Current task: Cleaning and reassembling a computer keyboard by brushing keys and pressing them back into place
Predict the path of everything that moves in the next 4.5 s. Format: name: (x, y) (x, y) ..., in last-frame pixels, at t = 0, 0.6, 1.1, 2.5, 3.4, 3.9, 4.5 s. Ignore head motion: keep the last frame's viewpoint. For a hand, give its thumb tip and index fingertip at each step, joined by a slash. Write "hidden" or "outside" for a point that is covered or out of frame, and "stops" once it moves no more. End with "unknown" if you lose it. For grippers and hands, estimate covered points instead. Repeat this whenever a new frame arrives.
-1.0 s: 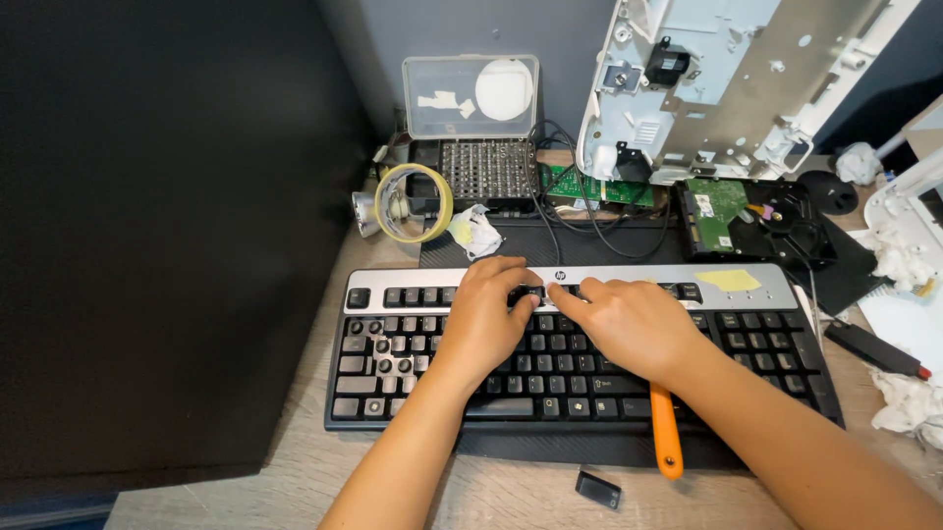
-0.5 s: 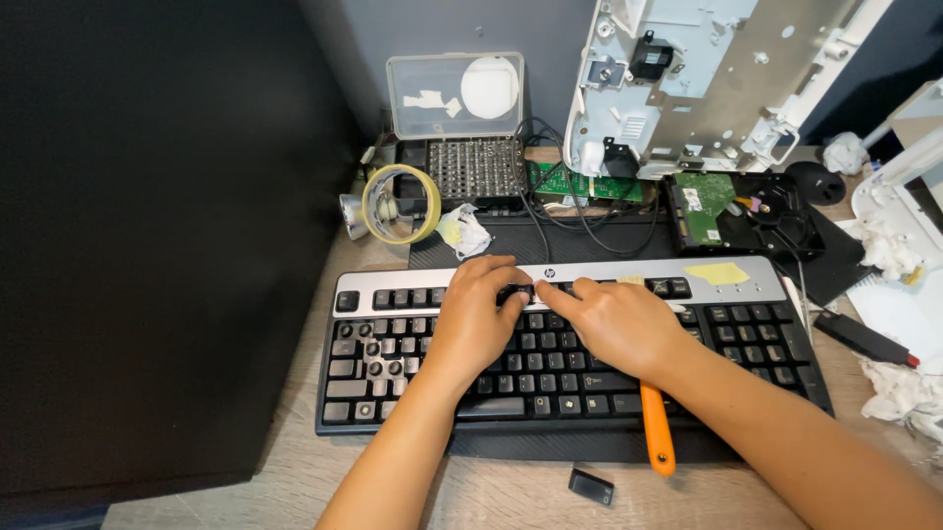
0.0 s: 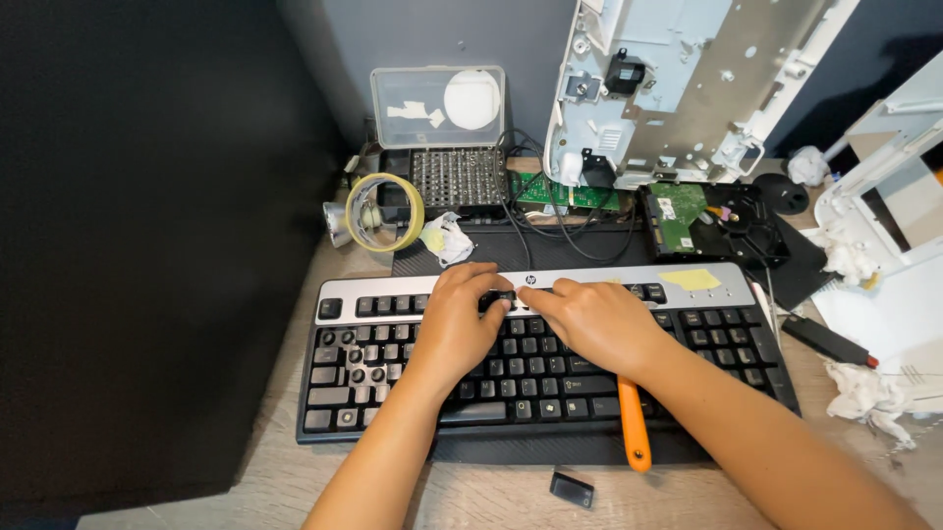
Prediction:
left hand: (503, 303)/(510, 290) (498, 304)/(503, 285) (499, 304)/(503, 287) (489, 298)/(504, 286) (497, 300)/(504, 286) (498, 305)/(503, 292) (491, 320)/(496, 305)

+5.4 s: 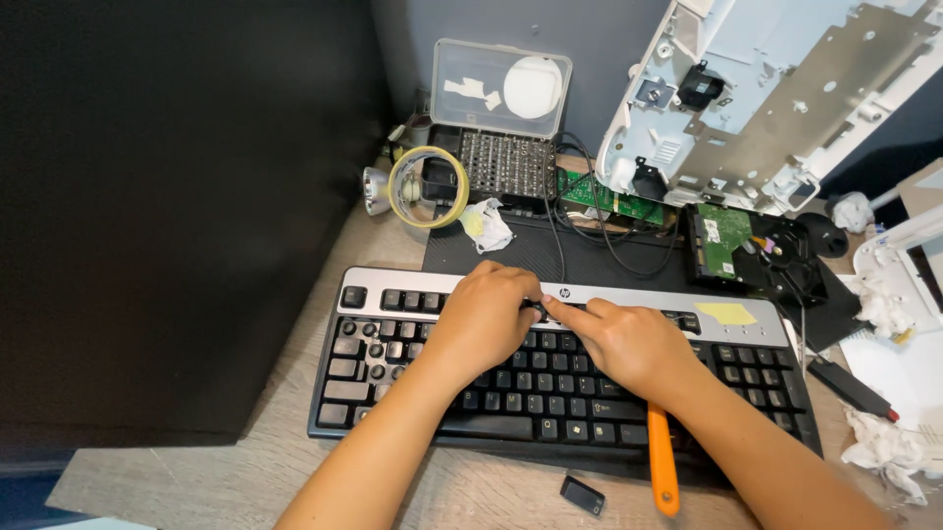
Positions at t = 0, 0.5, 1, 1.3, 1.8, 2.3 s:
right hand: (582, 327)/(554, 307) (574, 323)/(553, 306) (573, 323)/(561, 304) (576, 323)/(566, 309) (583, 316)/(575, 305) (568, 325)/(587, 320)

